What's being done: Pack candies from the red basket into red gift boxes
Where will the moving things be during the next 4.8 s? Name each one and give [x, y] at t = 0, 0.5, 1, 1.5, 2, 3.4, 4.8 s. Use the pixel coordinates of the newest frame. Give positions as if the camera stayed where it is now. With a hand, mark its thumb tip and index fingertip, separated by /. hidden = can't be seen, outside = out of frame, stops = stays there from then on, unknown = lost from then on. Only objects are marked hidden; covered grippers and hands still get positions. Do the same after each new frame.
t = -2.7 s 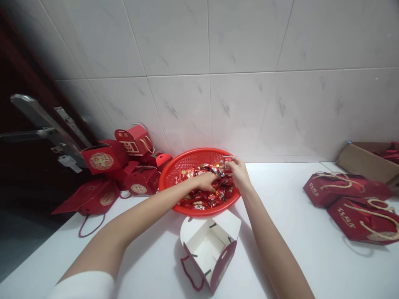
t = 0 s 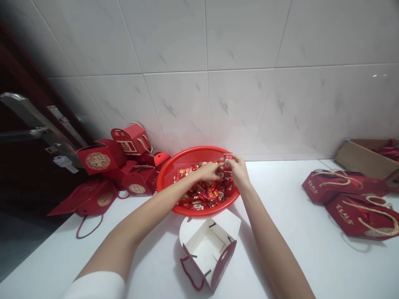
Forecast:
left hand: [221, 179]/[222, 174] [222, 163]/[219, 162] [223, 164]/[214, 168] [220, 160]/[215, 164] [216, 156]/[212, 162] [211, 165]/[209, 164] unknown

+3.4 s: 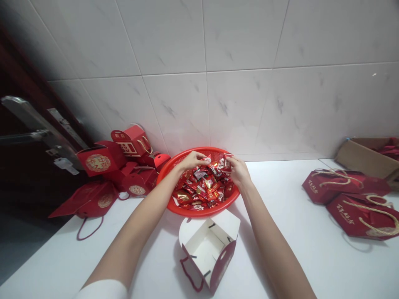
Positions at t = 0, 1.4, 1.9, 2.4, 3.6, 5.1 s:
right hand: [223, 156]/[224, 156] [225, 157]/[227, 157] [225, 157]/[227, 157] [224, 157]/[226, 157] [224, 157]/[226, 156] [230, 155]/[232, 156]

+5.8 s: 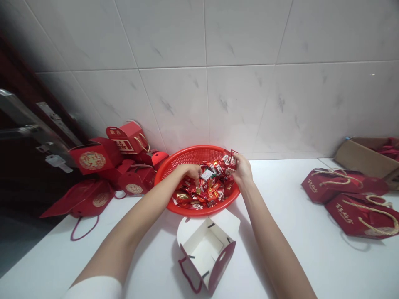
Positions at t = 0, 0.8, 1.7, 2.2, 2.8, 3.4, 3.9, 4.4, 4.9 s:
bunch of red wrapped candies: [227, 164] [227, 164] [226, 164] [224, 165] [220, 166] [221, 165] [221, 164] [220, 163] [221, 184]
left hand: [196, 188]/[200, 182] [193, 194]/[203, 185] [201, 191]/[197, 186] [213, 160]/[206, 166] [218, 157]/[208, 164] [219, 162]/[217, 163] [216, 166]/[216, 165] [213, 152]/[212, 157] [209, 177]/[212, 179]
right hand: [230, 154]/[234, 154] [230, 154]/[232, 153] [229, 154]/[232, 154] [226, 154]/[228, 155] [221, 157]/[224, 156] [224, 156]/[228, 154] [223, 157]/[227, 154] [221, 157]/[224, 153] [229, 178]/[228, 164]

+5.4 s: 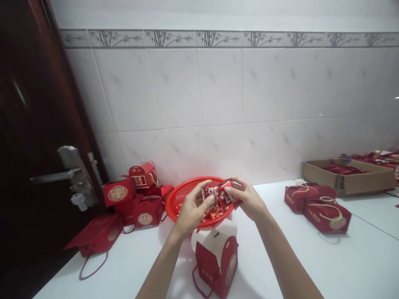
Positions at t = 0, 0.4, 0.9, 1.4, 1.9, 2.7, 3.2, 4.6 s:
bunch of red wrapped candies: [217, 195] [214, 196] [213, 195] [211, 194] [212, 194] [214, 193] [215, 193] [210, 199]
left hand: [215, 195]/[213, 182] [218, 199]/[215, 192] [217, 197]/[211, 188] [212, 194]/[207, 185] [211, 193]/[206, 184] [209, 191]/[207, 180] [211, 194]/[205, 178] [210, 190]/[208, 194]
right hand: [223, 187]/[224, 182] [221, 185]/[222, 182] [219, 183]/[216, 183] [217, 185]/[213, 184] [217, 185]/[215, 187] [219, 184]/[219, 184] [220, 183]/[219, 183] [214, 189]/[215, 191]

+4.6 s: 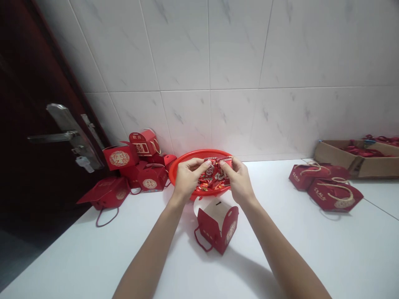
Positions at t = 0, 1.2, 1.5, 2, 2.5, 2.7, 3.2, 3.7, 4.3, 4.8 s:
red gift box with white interior: [217, 224] [217, 224] [217, 224] [217, 224] [222, 236] [222, 239] [220, 237] stops
bunch of red wrapped candies: [214, 170] [223, 167] [223, 167] [232, 168] [224, 214] [222, 220] [220, 223] stops
left hand: [215, 161]/[212, 165] [223, 171]/[219, 155] [222, 170]/[217, 155] [214, 187]/[211, 190] [211, 242]/[219, 218] [208, 244]/[217, 216] [206, 243]/[217, 209] [208, 241]/[217, 203] stops
right hand: [219, 160]/[220, 162] [228, 155]/[229, 157] [227, 156]/[227, 156] [229, 157]/[230, 160] [216, 209]/[220, 210] [218, 216]/[219, 216] [217, 210]/[216, 216] [219, 211]/[212, 217] [220, 209]/[216, 209] [224, 212]/[220, 212]

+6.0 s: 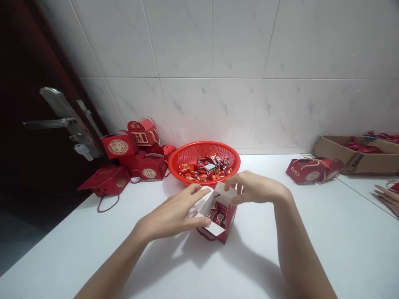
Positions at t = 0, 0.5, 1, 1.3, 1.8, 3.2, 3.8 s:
red gift box with white interior: [216, 216] [217, 220] [220, 221] [223, 220] [221, 222] [221, 228] [222, 237]
left hand: [212, 220]/[214, 194] [213, 221]/[211, 208] [215, 207]/[217, 186] [219, 199]/[222, 191] [219, 212]/[224, 201] [217, 217]/[218, 204] [220, 201]/[221, 187]
right hand: [232, 203]/[227, 196] [231, 220]/[234, 222] [230, 210]/[230, 203] [227, 209]/[230, 198] [236, 200]/[229, 196] [229, 219]/[227, 214] [226, 199]/[228, 201]

